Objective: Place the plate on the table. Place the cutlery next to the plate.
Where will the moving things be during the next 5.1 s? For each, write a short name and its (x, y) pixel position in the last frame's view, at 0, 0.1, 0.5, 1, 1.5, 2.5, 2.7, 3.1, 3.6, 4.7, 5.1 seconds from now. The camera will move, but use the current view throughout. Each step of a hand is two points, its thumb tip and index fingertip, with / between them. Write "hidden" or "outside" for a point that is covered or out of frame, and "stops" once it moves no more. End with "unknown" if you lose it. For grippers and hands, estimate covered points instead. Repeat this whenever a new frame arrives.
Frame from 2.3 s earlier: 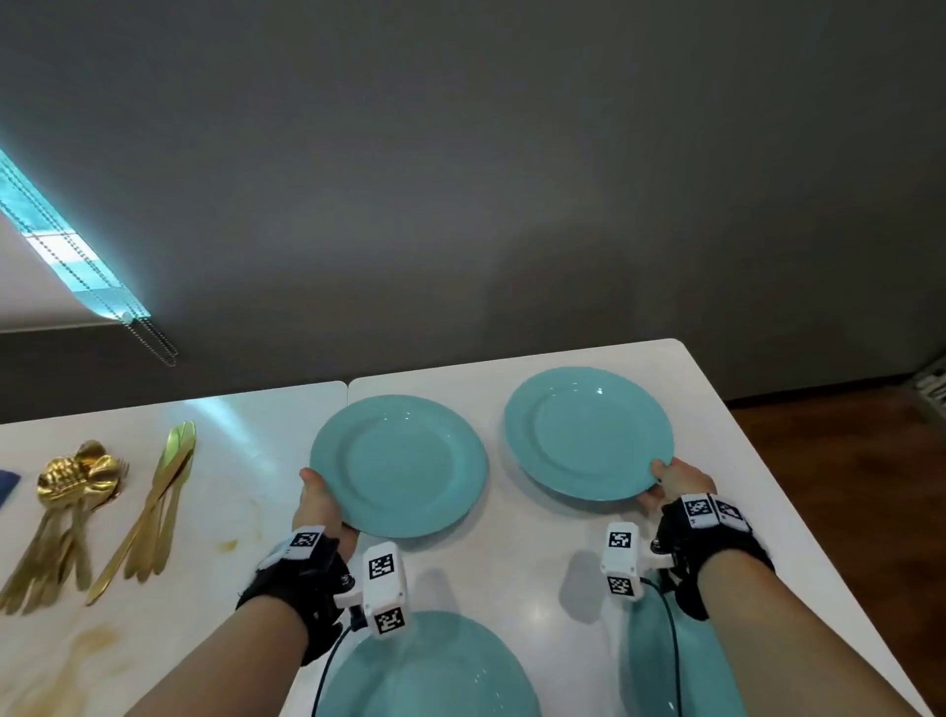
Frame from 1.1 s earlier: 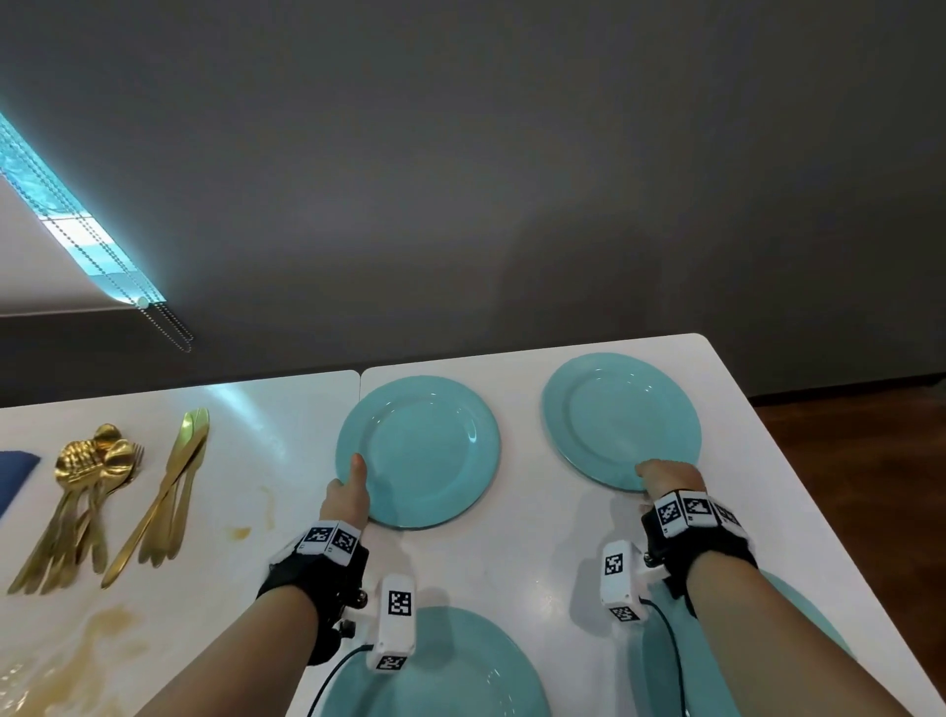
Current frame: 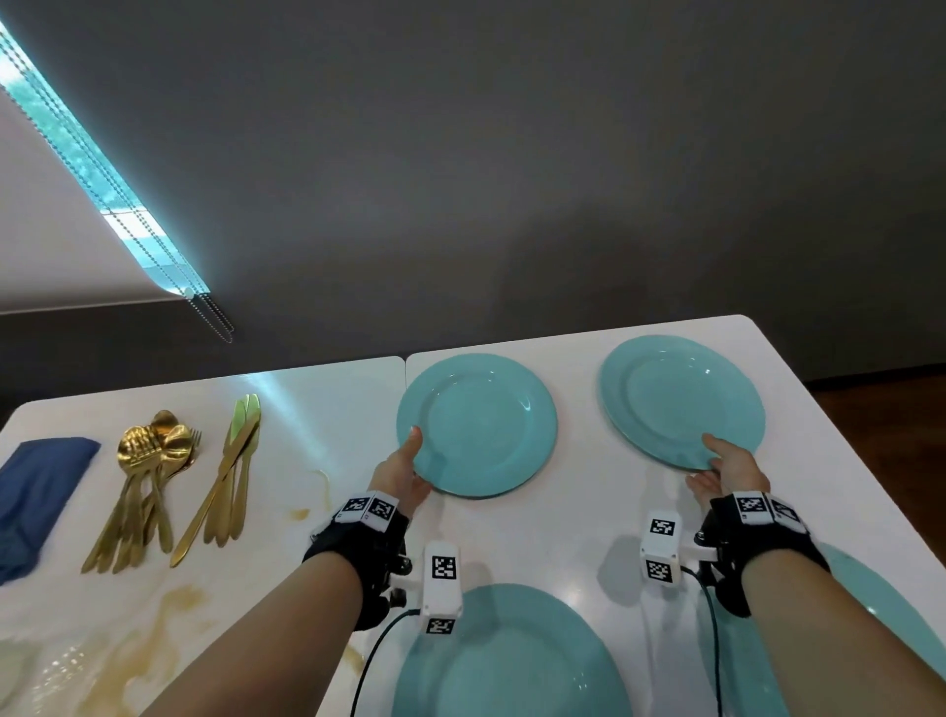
bunch of gold forks and spoons: (142, 491) (142, 491) (142, 491) (142, 491) (152, 471) (283, 482) (360, 539) (469, 581) (630, 592) (681, 590) (683, 613)
gold spoon: hidden hidden hidden hidden hidden hidden hidden (517, 531) (727, 577) (918, 630) (934, 637)
left hand: (422, 431)/(432, 448) (419, 433)/(427, 448) (280, 467)/(255, 471) (209, 484)/(194, 476) (152, 496)/(132, 498) (285, 491)/(289, 493) (360, 556)/(369, 551) (475, 592)/(484, 594) (633, 603)/(643, 605) (690, 590)/(698, 592) (688, 612)/(696, 612)
right hand: (696, 438)/(706, 454) (692, 437)/(705, 457) (578, 442)/(582, 445) (416, 463)/(421, 459) (394, 470)/(389, 469) (323, 504)/(324, 502) (367, 533)/(354, 539) (478, 578)/(478, 584) (724, 610)/(730, 611) outside/(942, 658) (868, 631)/(845, 621)

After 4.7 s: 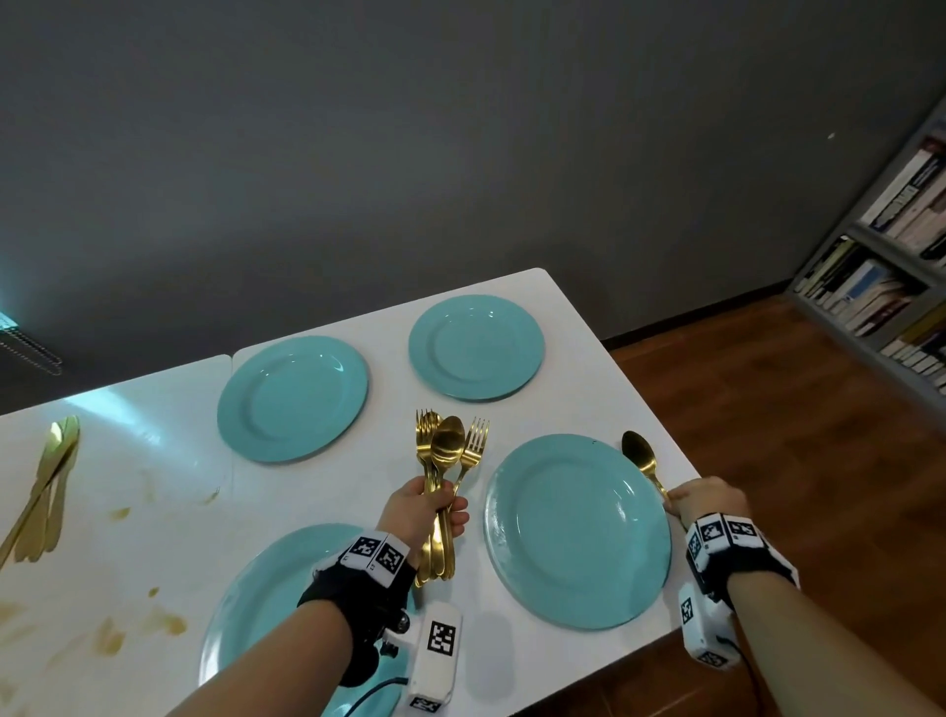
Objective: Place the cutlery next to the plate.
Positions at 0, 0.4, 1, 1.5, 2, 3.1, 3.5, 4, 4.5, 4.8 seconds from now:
bunch of gold forks and spoons: (440, 491) (440, 508) (365, 571) (281, 589) (270, 583) (324, 494) (386, 388) (383, 354) (397, 343) (394, 345)
gold fork: hidden hidden (479, 560) (476, 558) (483, 544) (466, 519) stops
gold spoon: hidden hidden hidden hidden hidden (378, 490) (453, 411) (575, 342) (549, 330) (542, 325)
left hand: (448, 489)/(454, 489) (446, 506)/(449, 504) (384, 570)/(384, 567) (303, 578)/(305, 578) (290, 581)/(288, 584) (339, 484)/(342, 492) (398, 387)/(401, 389) (390, 350)/(396, 351) (402, 348)/(406, 340) (400, 352)/(403, 345)
right hand: (664, 499)/(662, 501) (574, 486)/(567, 485) (470, 555)/(462, 576) (480, 570)/(483, 571) (483, 561)/(485, 558) (369, 499)/(364, 503) (466, 397)/(459, 402) (578, 347)/(592, 352) (546, 335)/(567, 333) (537, 327)/(559, 327)

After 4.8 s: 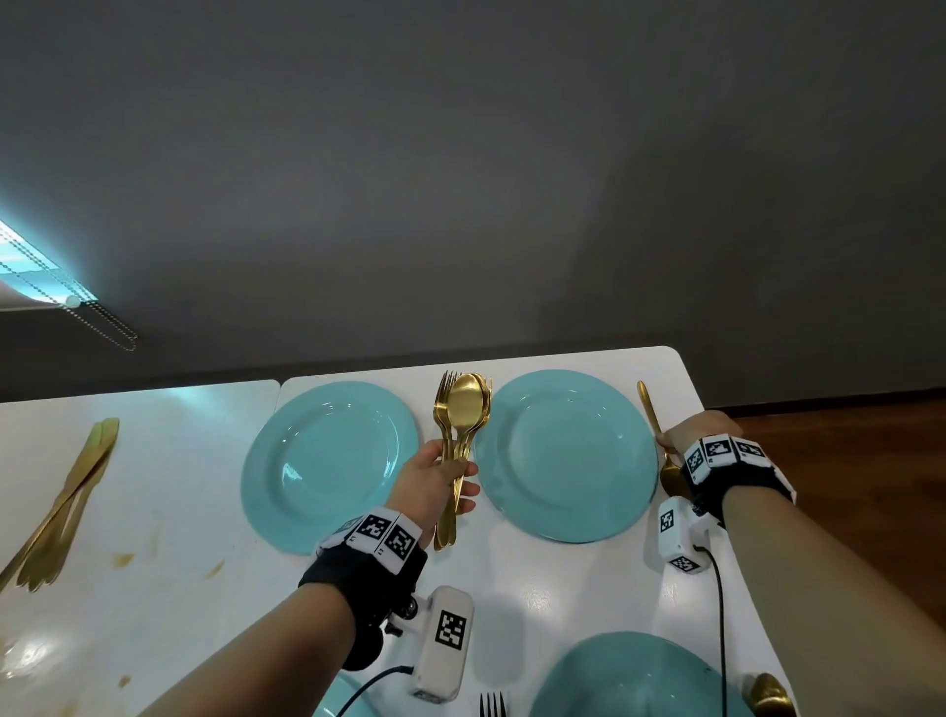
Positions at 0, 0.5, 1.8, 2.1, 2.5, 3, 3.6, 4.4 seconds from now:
bunch of gold forks and spoons: (455, 454) (453, 463) (335, 463) (328, 470) (324, 476) (333, 480) (345, 530) (196, 546)
gold fork: hidden (475, 456) (450, 491) (443, 463) (453, 438) (451, 430) (449, 450) (449, 450)
gold spoon: hidden hidden hidden hidden hidden (350, 468) (380, 547) (416, 547)
left hand: (461, 459)/(468, 450) (456, 462)/(464, 456) (340, 464)/(346, 457) (331, 472)/(338, 463) (327, 482)/(334, 471) (337, 483)/(342, 478) (350, 537)/(356, 536) (197, 549)/(211, 539)
right hand: (652, 438)/(684, 448) (646, 408)/(650, 419) (457, 490)/(461, 500) (457, 463)/(460, 466) (462, 435)/(463, 440) (453, 434)/(452, 437) (379, 543)/(375, 539) (415, 534)/(444, 526)

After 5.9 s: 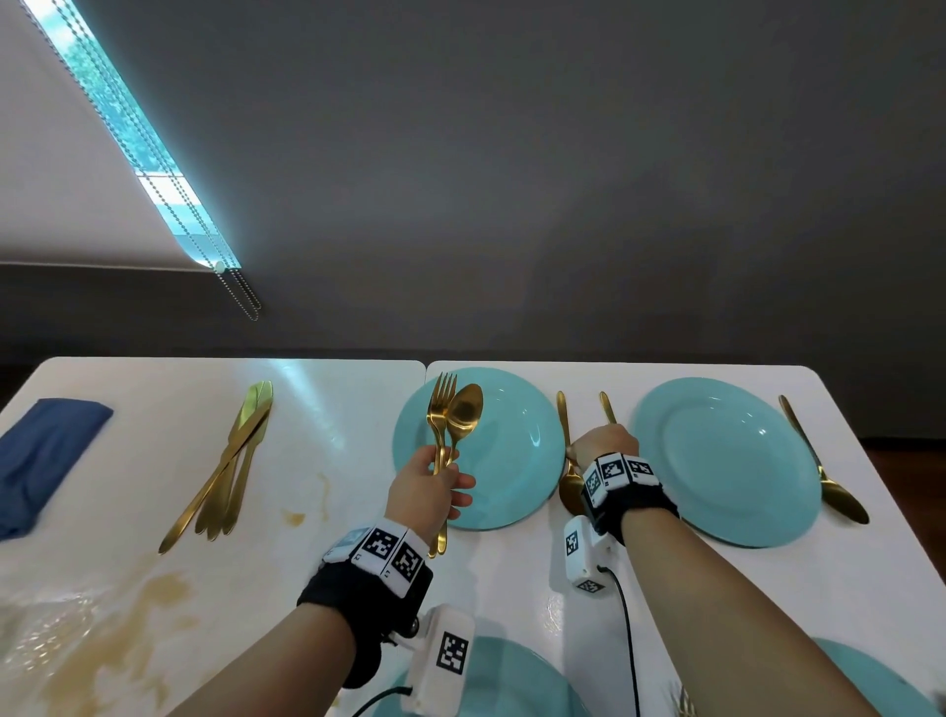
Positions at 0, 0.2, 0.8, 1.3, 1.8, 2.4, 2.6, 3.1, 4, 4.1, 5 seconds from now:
bunch of gold forks and spoons: (446, 458) (446, 462) (443, 482) (392, 550) (269, 505) (255, 462) (252, 455) (251, 458) (371, 547) (400, 568) hidden
gold fork: hidden hidden hidden (402, 540) (401, 456) (364, 452) (371, 435) (377, 421) (381, 447) stops
gold spoon: hidden hidden hidden hidden (260, 508) (244, 462) (241, 452) (239, 457) (366, 553) (400, 577) outside
gold fork: hidden hidden hidden hidden (270, 498) (257, 459) (254, 452) (253, 455) (369, 538) (396, 560) (456, 642)
left hand: (449, 459)/(459, 453) (450, 464)/(459, 456) (456, 485)/(465, 489) (395, 570)/(401, 579) (258, 521)/(265, 511) (243, 472)/(250, 462) (242, 464)/(247, 454) (242, 467)/(244, 459) (359, 559)/(371, 553) (390, 579)/(401, 580) (458, 660)/(457, 654)
right hand: (575, 436)/(579, 457) (579, 436)/(576, 453) (467, 452)/(453, 446) (406, 519)/(401, 521) (413, 471)/(418, 471) (380, 454)/(368, 462) (375, 438)/(373, 447) (378, 431)/(380, 437) (363, 554)/(374, 547) (400, 573)/(408, 570) outside

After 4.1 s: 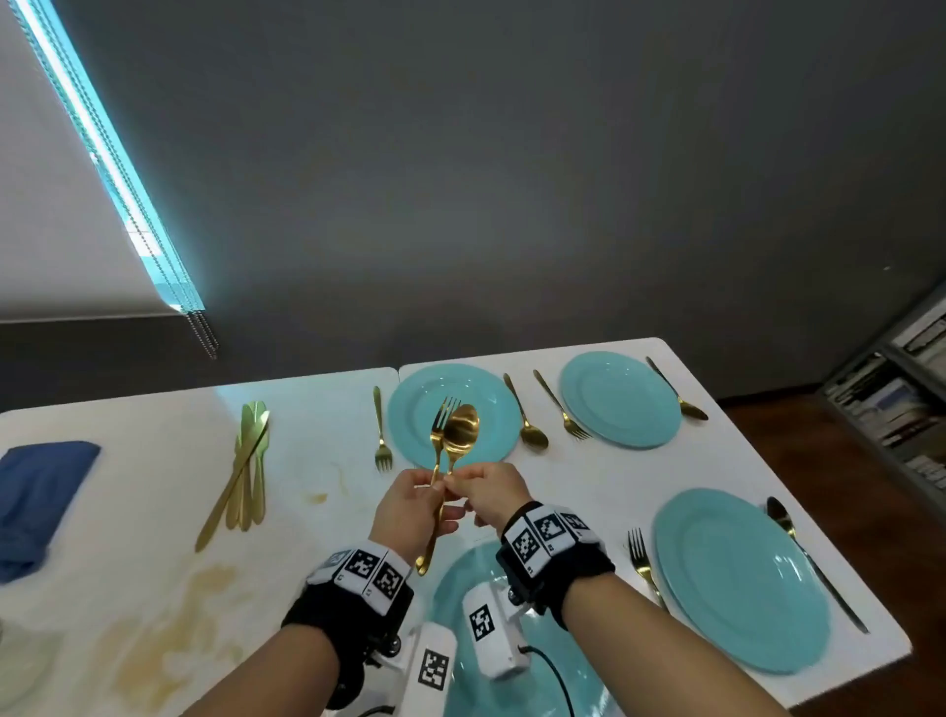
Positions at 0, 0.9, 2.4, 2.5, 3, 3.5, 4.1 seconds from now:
gold spoon: (449, 467) (613, 605) (601, 620) (595, 614) (578, 583) stops
gold fork: (435, 473) (468, 526) (395, 606) (377, 619) (385, 669) (401, 651) (401, 651)
left hand: (437, 480)/(444, 480) (488, 535)/(486, 533) (416, 629)/(411, 614) (391, 645)/(387, 632) (398, 705)/(392, 693) (407, 693)/(396, 680) (365, 642)/(353, 632)
right hand: (443, 474)/(444, 478) (607, 600)/(606, 614) (587, 594)/(575, 598) (574, 597)/(566, 598) (533, 623)/(529, 624) (533, 621)/(528, 620) (503, 566)/(495, 568)

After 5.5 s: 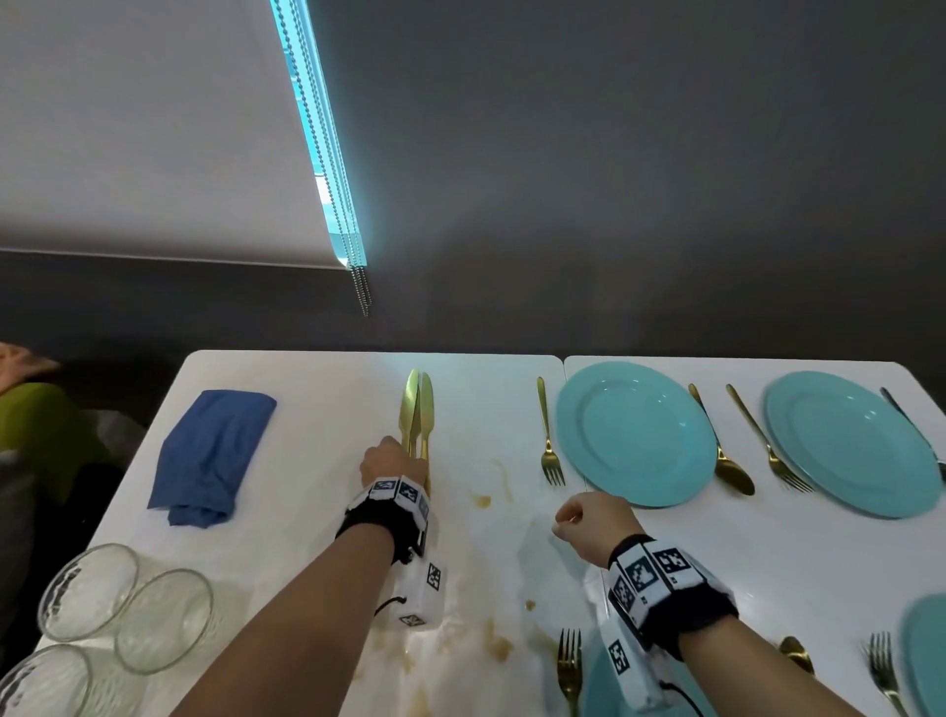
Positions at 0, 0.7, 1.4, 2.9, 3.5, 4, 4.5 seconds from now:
bunch of gold knives: (415, 435) (425, 429) (610, 491) (835, 654) (845, 678) (806, 609) (709, 465)
gold knife: hidden hidden (614, 491) outside outside outside outside
gold knife: hidden hidden hidden hidden (821, 657) (823, 635) (814, 520)
left hand: (419, 463)/(406, 468) (425, 463)/(412, 456) (597, 505)/(606, 505) (782, 653)/(781, 643) (790, 664)/(806, 668) (758, 611)/(765, 615) (673, 485)/(687, 483)
right hand: (555, 519)/(555, 513) (593, 534)/(591, 529) (622, 502)/(613, 510) outside (911, 715)/(889, 696) (798, 637)/(764, 628) (829, 531)/(820, 529)

